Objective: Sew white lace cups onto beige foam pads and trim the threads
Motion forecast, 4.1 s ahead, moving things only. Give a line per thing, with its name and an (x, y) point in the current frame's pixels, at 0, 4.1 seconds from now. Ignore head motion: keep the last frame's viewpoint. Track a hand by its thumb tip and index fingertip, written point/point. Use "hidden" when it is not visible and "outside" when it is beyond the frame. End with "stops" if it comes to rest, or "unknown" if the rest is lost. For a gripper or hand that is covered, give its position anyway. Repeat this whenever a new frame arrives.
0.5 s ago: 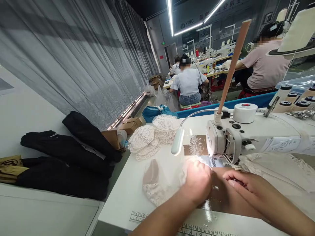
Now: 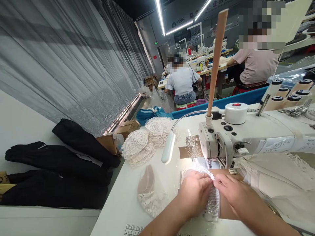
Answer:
white lace cup with beige foam pad: (204, 192) (137, 197)
white lace cup with beige foam pad: (151, 191) outside
left hand: (211, 185)/(216, 186) outside/(198, 218)
right hand: (228, 189)/(215, 186) outside

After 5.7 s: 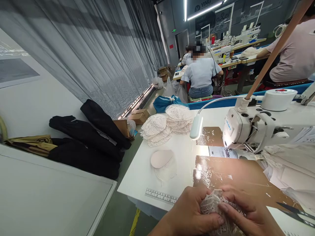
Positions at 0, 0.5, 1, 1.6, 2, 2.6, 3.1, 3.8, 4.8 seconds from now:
white lace cup with beige foam pad: (220, 211) (220, 213) (227, 213) (194, 161) (210, 160) (216, 156) (215, 155) (215, 161) (221, 178)
left hand: (226, 223)/(221, 212) (223, 211)/(218, 207) (224, 206)/(223, 206) (188, 148)/(185, 157) (226, 173)/(227, 175) (230, 165)/(233, 164) (227, 160)/(231, 156) (217, 172)/(229, 170) (226, 170)/(227, 157)
right hand: (220, 204)/(223, 214) (222, 199)/(225, 212) (226, 193)/(230, 206) (252, 178)/(243, 177) (242, 168)/(233, 170) (247, 172)/(228, 164) (247, 172)/(227, 160) (242, 169)/(229, 164) (247, 168)/(230, 161)

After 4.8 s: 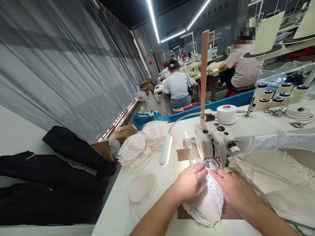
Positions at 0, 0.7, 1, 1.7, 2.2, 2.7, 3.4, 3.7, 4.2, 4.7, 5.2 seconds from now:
white lace cup with beige foam pad: (206, 198) (199, 183) (200, 187) (197, 182) (197, 182) (197, 184) (193, 170) (191, 166) (189, 162) (194, 179) (203, 189)
left hand: (208, 187)/(208, 170) (205, 186)/(203, 189) (203, 183)/(202, 187) (208, 195)/(216, 191) (208, 196)/(216, 190) (206, 196)/(212, 182) (201, 181)/(208, 171) (202, 181)/(209, 175) (200, 173)/(207, 166) (198, 175)/(197, 174) (206, 186)/(209, 178)
right hand: (226, 180)/(211, 174) (226, 182)/(218, 179) (224, 187)/(214, 186) (230, 196)/(221, 200) (229, 193)/(220, 196) (228, 194)/(220, 196) (225, 182)/(211, 179) (225, 181)/(209, 173) (226, 180)/(210, 171) (223, 179)/(211, 173) (224, 181)/(211, 176)

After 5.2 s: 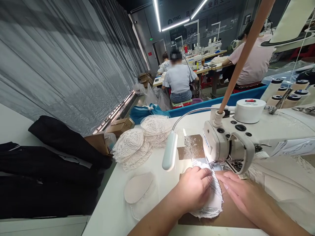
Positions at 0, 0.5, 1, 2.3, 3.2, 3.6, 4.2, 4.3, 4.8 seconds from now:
white lace cup with beige foam pad: (207, 191) (204, 185) (201, 176) (197, 167) (197, 165) (198, 164) stops
left hand: (210, 189)/(214, 180) (206, 188)/(213, 175) (209, 185)/(214, 176) (209, 184)/(213, 177) (210, 184)/(211, 179) (210, 183)/(210, 181) (208, 180)/(206, 181) (208, 180)/(206, 181) (209, 182)/(209, 181)
right hand: (230, 184)/(214, 177) (228, 184)/(213, 176) (227, 184)/(213, 175) (230, 182)/(213, 175) (229, 183)/(214, 175) (232, 187)/(213, 181) (233, 187)/(212, 178) (234, 188)/(212, 178) (236, 187)/(215, 181)

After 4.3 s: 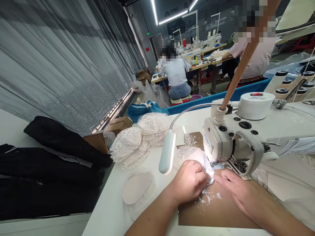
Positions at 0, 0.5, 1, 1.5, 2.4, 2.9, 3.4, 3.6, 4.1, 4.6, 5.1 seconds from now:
white lace cup with beige foam pad: (139, 193) (139, 193) (139, 193) (139, 193) (139, 193) (139, 193) (141, 199) (140, 219) (218, 208) (215, 203) (215, 202)
white lace cup with beige foam pad: (197, 163) (197, 162) (196, 160) (195, 159) (193, 156) (188, 159) (182, 155) stops
left hand: (208, 180)/(207, 180) (210, 182)/(210, 180) (212, 177)/(210, 174) (213, 184)/(213, 177) (207, 174)/(207, 167) (197, 168)/(193, 161) (137, 183)/(132, 179) (136, 202)/(137, 194) (206, 187)/(212, 172) (202, 174)/(209, 170) (216, 198)/(214, 177)
right hand: (236, 187)/(213, 177) (238, 187)/(216, 180) (237, 182)/(214, 171) (233, 181)/(215, 171) (232, 180)/(214, 171) unknown

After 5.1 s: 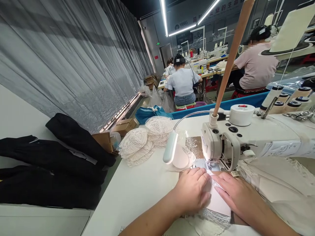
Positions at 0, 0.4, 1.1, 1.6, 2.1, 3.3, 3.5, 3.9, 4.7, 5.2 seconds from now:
white lace cup with beige foam pad: (211, 200) (205, 197) (201, 187) (201, 187) (200, 184) (200, 177) (198, 174) (198, 171) (195, 163) (196, 167)
left hand: (211, 195)/(211, 177) (208, 188)/(211, 170) (211, 193)/(210, 180) (209, 190)/(209, 179) (208, 184)/(209, 174) (204, 179)/(209, 171) (204, 176)/(208, 168) (208, 185)/(207, 172) (202, 175)/(200, 180) (204, 181)/(200, 182)
right hand: (219, 185)/(211, 177) (219, 181)/(212, 173) (222, 179)/(213, 174) (227, 184)/(212, 177) (226, 183)/(210, 175) (225, 185)/(213, 175) (223, 182)/(211, 174) (224, 182)/(212, 173) (222, 185)/(212, 180) (224, 191)/(213, 188)

